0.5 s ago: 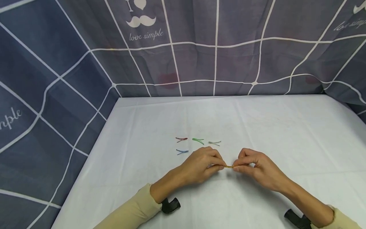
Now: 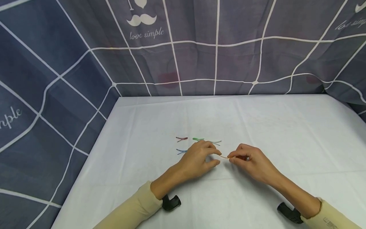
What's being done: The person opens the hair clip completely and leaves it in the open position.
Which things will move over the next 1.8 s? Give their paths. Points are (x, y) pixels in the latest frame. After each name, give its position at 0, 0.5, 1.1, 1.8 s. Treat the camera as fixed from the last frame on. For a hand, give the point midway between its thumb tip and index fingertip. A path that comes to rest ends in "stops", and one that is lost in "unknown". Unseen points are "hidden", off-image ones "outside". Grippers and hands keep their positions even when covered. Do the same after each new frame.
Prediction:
orange-yellow hair clip: (225, 157) (219, 154) stops
left hand: (220, 160) (214, 156) stops
right hand: (229, 161) (224, 157) (223, 155) (222, 155)

